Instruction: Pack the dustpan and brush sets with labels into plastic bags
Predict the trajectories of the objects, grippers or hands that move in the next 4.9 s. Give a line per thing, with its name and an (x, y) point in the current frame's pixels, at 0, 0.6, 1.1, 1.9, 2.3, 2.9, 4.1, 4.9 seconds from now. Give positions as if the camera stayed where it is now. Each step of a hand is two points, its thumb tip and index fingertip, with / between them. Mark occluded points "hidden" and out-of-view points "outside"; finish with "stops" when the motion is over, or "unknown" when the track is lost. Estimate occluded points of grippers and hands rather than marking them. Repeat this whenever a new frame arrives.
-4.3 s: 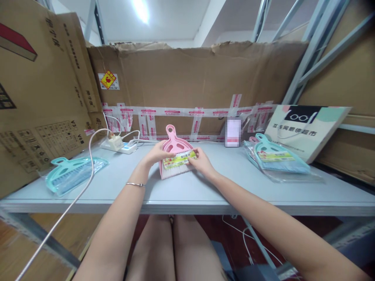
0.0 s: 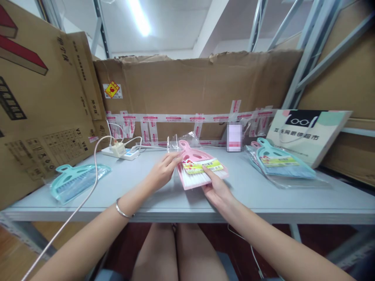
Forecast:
pink dustpan: (199, 166) (199, 162) (192, 166) (186, 171) (180, 173) (180, 172) (185, 167) (181, 179)
pink brush with white bristles: (199, 167) (199, 163) (192, 166) (186, 173) (180, 173) (180, 173) (185, 167) (181, 179)
yellow-green paper label: (203, 166) (201, 165) (193, 169) (190, 172) (184, 171) (182, 171) (186, 168) (186, 183)
clear plastic bag: (183, 146) (175, 150) (182, 150) (181, 151) (177, 153) (178, 159) (185, 171) (186, 181)
left hand: (175, 165)/(187, 157) (159, 151)/(153, 148) (182, 162)/(182, 156) (182, 176)/(182, 167) (177, 180)/(177, 170) (172, 174)/(174, 170) (171, 173)/(167, 181) (173, 210)/(169, 183)
right hand: (201, 167)/(204, 161) (202, 165)/(205, 161) (194, 168)/(197, 163) (188, 170)/(191, 166) (197, 167)/(198, 167) (195, 175)/(192, 165) (198, 176)/(198, 174) (215, 193)/(217, 195)

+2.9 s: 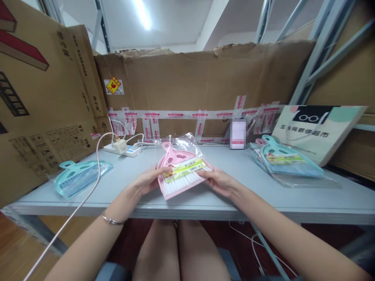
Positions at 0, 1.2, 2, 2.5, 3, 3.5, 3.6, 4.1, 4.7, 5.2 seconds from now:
pink dustpan: (182, 169) (187, 164) (184, 176) (184, 176) (180, 178) (179, 178) (179, 178) (178, 168) (179, 169) (183, 161)
pink brush with white bristles: (182, 170) (187, 164) (184, 176) (184, 176) (180, 178) (179, 178) (179, 178) (178, 169) (179, 171) (183, 161)
yellow-green paper label: (184, 169) (188, 165) (188, 180) (188, 180) (183, 189) (181, 187) (181, 187) (180, 181) (180, 183) (184, 170)
clear plastic bag: (180, 156) (187, 168) (188, 178) (183, 182) (181, 181) (180, 179) (180, 179) (178, 168) (179, 169) (183, 163)
left hand: (174, 171)/(175, 167) (173, 170)/(168, 178) (175, 207)/(171, 180) (165, 206)/(173, 203) (162, 187)/(163, 191) (162, 186)/(158, 187) (160, 184)/(155, 184) (157, 184)/(152, 186) (156, 186)/(153, 189) (168, 160)/(166, 161)
right hand: (197, 172)/(194, 162) (201, 174)/(200, 171) (217, 191)/(219, 193) (214, 210)/(208, 205) (203, 184)/(202, 189) (201, 182)/(201, 180) (202, 181)/(203, 176) (204, 180)/(212, 161) (202, 183)/(199, 176) (203, 170)/(200, 166)

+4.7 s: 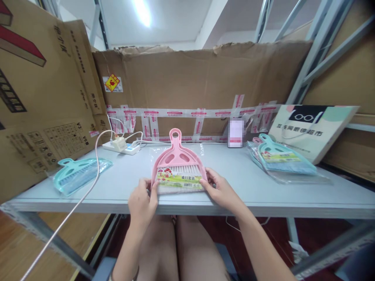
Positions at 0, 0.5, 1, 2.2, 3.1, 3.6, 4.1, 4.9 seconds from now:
pink dustpan: (178, 165) (182, 157) (175, 145) (183, 151) (173, 152) (175, 153) (173, 153) (151, 148)
pink brush with white bristles: (178, 167) (182, 158) (175, 146) (185, 151) (174, 153) (177, 154) (176, 154) (180, 156)
yellow-green paper label: (179, 180) (183, 167) (178, 154) (207, 166) (214, 155) stops
clear plastic bag: (178, 166) (182, 160) (176, 150) (98, 123) (74, 153) stops
left hand: (155, 182)/(152, 185) (167, 157)/(165, 159) unknown
right hand: (201, 179)/(197, 173) (201, 167)/(198, 164) (189, 155)/(189, 159) (196, 151)/(199, 151) (205, 146)/(209, 147) (186, 141)/(186, 141) (171, 147)/(173, 145) (185, 159)/(185, 160)

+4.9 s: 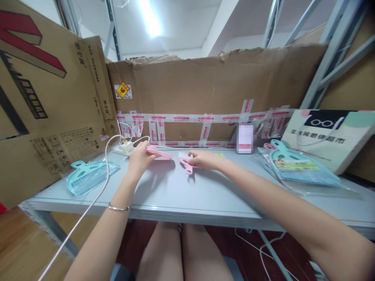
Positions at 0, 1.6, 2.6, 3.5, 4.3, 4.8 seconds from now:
pink dustpan: (159, 154) (169, 158) (163, 157) stops
teal dustpan: (299, 165) (300, 165) (184, 141) (191, 142) (188, 149) (185, 149)
teal brush: (300, 166) (302, 167) (185, 142) (191, 143) (189, 150) (186, 150)
yellow-green paper label: (297, 166) (300, 167) (185, 143) (196, 150) (199, 151) (205, 152)
clear plastic bag: (302, 169) (305, 170) (188, 145) (182, 135) (102, 127) (86, 154)
left hand: (159, 154)/(151, 153) (159, 158)/(165, 154) (168, 135)/(172, 139) (170, 132)/(165, 142) (119, 131)/(119, 132) (173, 136)/(174, 138)
right hand: (192, 165)/(191, 166) (320, 166)/(318, 169) (203, 144)/(203, 148) (196, 148)/(199, 146) (199, 149)/(198, 146) (204, 150)/(203, 148)

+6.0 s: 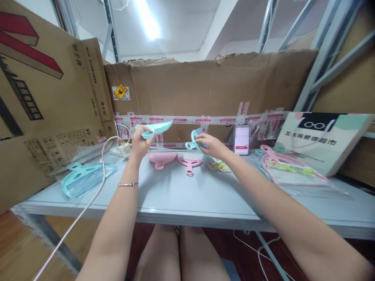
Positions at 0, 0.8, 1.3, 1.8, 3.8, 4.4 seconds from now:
teal dustpan: (156, 128) (163, 157) stops
teal brush: (196, 141) (191, 159) stops
pink dustpan: (291, 168) (291, 168) (282, 162) (195, 139) (183, 153) (178, 155)
pink brush with white bristles: (292, 169) (292, 169) (283, 163) (197, 139) (185, 154) (181, 157)
yellow-green paper label: (292, 169) (292, 169) (244, 153) (202, 139) (194, 159) (215, 167)
clear plastic bag: (295, 173) (295, 173) (294, 167) (201, 141) hidden (82, 156)
left hand: (157, 135)/(151, 133) (163, 150)/(169, 148) (167, 146)/(173, 146) (191, 143)/(195, 147) unknown
right hand: (199, 146)/(193, 146) (242, 150)/(244, 147) (272, 164)/(270, 165) (201, 147)/(194, 145) (193, 152)/(196, 149) (209, 146)/(217, 141)

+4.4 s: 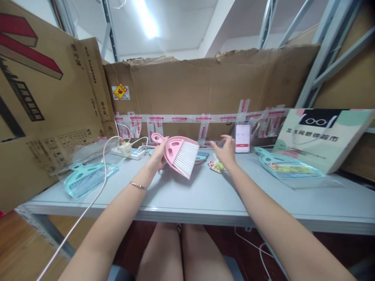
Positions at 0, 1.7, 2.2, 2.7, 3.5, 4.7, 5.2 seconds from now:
pink dustpan: (179, 154) (167, 152) (168, 155) stops
pink brush with white bristles: (182, 155) (189, 154) (192, 155) (192, 155) hidden hidden hidden
teal dustpan: (285, 164) (285, 164) (285, 164) (267, 149) (180, 143) (188, 148) (190, 153)
teal brush: (287, 165) (287, 165) (287, 165) (268, 150) (181, 143) (189, 149) (192, 155)
yellow-green paper label: (291, 168) (291, 168) (291, 168) (245, 157) (187, 144) hidden hidden
clear plastic bag: (295, 172) (295, 172) (295, 172) (274, 153) (187, 145) (187, 144) (117, 127)
left hand: (169, 137)/(172, 139) (163, 158)/(165, 151) (160, 147)/(162, 139) (164, 142)/(168, 138) (166, 138)/(170, 143) (170, 140)/(176, 145) (92, 125)/(108, 120)
right hand: (210, 144)/(218, 139) (202, 152)/(191, 147) unknown

